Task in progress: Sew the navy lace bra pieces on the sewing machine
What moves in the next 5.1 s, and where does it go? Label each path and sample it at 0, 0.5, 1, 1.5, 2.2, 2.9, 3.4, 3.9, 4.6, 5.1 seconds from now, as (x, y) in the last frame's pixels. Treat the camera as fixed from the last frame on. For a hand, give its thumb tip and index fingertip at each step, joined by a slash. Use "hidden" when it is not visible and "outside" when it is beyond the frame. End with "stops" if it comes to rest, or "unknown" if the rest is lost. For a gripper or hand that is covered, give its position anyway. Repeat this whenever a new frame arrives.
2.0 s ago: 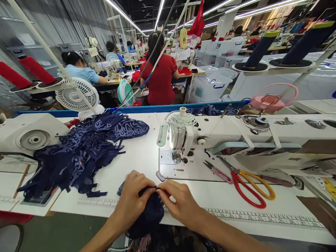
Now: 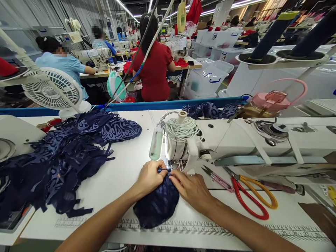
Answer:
navy lace bra piece: (158, 201) (156, 200) (156, 199) (156, 194) (157, 192) (157, 190) (157, 189) (156, 193) (157, 191) (155, 188)
left hand: (165, 170)/(165, 172) (164, 170)/(165, 170) (165, 167)/(166, 168) (165, 163)/(164, 162) (164, 162)/(162, 162) (164, 161)/(164, 161) (163, 163)/(163, 163) (165, 164)/(164, 164) (164, 162)/(163, 162) (164, 161)/(163, 163)
right hand: (172, 176)/(171, 174) (173, 182)/(171, 172) (173, 183)/(170, 171) (175, 180)/(170, 176) (174, 178)/(169, 176) (187, 171)/(184, 173) (193, 167)/(188, 173) stops

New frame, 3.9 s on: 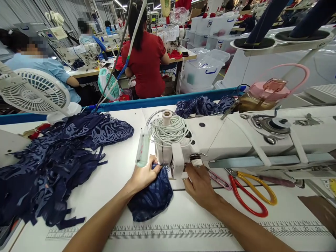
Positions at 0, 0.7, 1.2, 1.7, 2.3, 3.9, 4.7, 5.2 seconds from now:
navy lace bra piece: (152, 195) (153, 193) (151, 191) (141, 222) outside outside (124, 143) (124, 143)
left hand: (159, 165)/(158, 166) (158, 163)/(157, 163) (158, 163)/(157, 164) (147, 181)/(147, 184) (147, 229)/(164, 222) (171, 228)/(168, 224) (50, 155)/(51, 150) (40, 161)/(36, 160)
right hand: (187, 169)/(181, 173) (187, 169)/(182, 175) (185, 169)/(180, 173) (177, 174)/(175, 179) (158, 227)/(169, 235) (173, 224)/(176, 226) unknown

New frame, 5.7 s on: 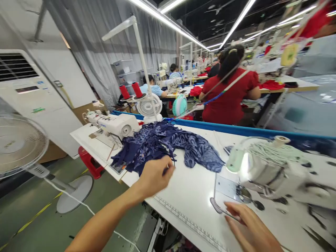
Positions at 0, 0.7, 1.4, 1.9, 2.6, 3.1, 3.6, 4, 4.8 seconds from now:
navy lace bra piece: (155, 158) (259, 224) (245, 220) (248, 222) (252, 232) (251, 230) (251, 229) (250, 229) (258, 237)
left hand: (173, 167)/(172, 170) (189, 180)/(184, 184) (212, 215)/(223, 210) (232, 225)/(248, 216) outside/(254, 233) outside/(252, 234) (247, 246)/(252, 233) (245, 245)/(250, 234) (241, 227)/(243, 232)
right hand: (224, 221)/(222, 203) outside (263, 245)/(242, 223) (265, 248)/(246, 226) (266, 241)/(251, 224) (270, 243)/(252, 225) (266, 241)/(251, 225) (265, 242)/(249, 226) (265, 239)/(261, 215)

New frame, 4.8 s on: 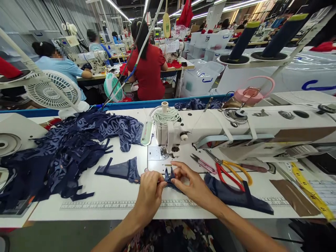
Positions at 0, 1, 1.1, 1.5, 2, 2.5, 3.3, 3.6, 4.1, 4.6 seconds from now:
navy lace bra piece: (170, 180) (172, 187) (173, 185) (168, 185) stops
left hand: (162, 180)/(163, 183) (171, 184)/(168, 182) (168, 183)/(168, 186) (163, 181)/(162, 185) (161, 181)/(162, 186) (164, 183)/(164, 188) (162, 182)/(161, 188) (162, 181)/(161, 188) (163, 182)/(162, 188) (164, 183)/(163, 188)
right hand: (173, 179)/(170, 164) (170, 185)/(169, 168) (169, 181)/(171, 168) (170, 177)/(170, 173) (173, 180)/(169, 178) (168, 181)/(166, 181) (172, 178)/(171, 176) (170, 180)/(170, 179) (169, 180)/(168, 179) (167, 177)/(170, 178)

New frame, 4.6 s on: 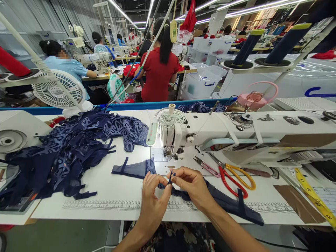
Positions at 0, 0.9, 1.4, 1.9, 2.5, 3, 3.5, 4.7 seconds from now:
navy lace bra piece: (173, 189) (176, 193) (155, 196) (157, 192) (162, 193) (162, 192) (151, 189) (173, 191)
scissors with red and yellow handles: (229, 173) (229, 173) (228, 175) (247, 176) (195, 201) (208, 197) (245, 179) (254, 186)
left hand: (167, 184)/(166, 190) (170, 187)/(168, 186) (143, 180)/(141, 186) (161, 182)/(159, 186) (168, 185)/(167, 189) (166, 183)/(163, 187) (156, 171)/(156, 173) (173, 187)/(170, 190)
right hand: (172, 178)/(174, 179) (171, 180)/(178, 178) (221, 173)/(219, 170) (243, 176)/(242, 173) (186, 205)/(197, 201) (197, 198)/(216, 204) (226, 180)/(223, 174) (196, 182)/(192, 184)

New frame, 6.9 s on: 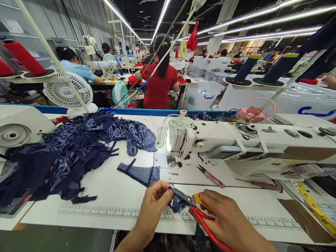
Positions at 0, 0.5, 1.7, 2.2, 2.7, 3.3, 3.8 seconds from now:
navy lace bra piece: (175, 198) (175, 199) (165, 193) (175, 203) (169, 193) (163, 190) (162, 196)
scissors with red and yellow handles: (198, 209) (199, 209) hidden (259, 196) (259, 196) (246, 188) (250, 194)
left hand: (173, 188)/(172, 195) (174, 189)/(172, 196) (165, 182)/(164, 187) (178, 191)/(175, 196) (184, 202)/(181, 193) (178, 193)/(174, 201) (179, 203)/(172, 206)

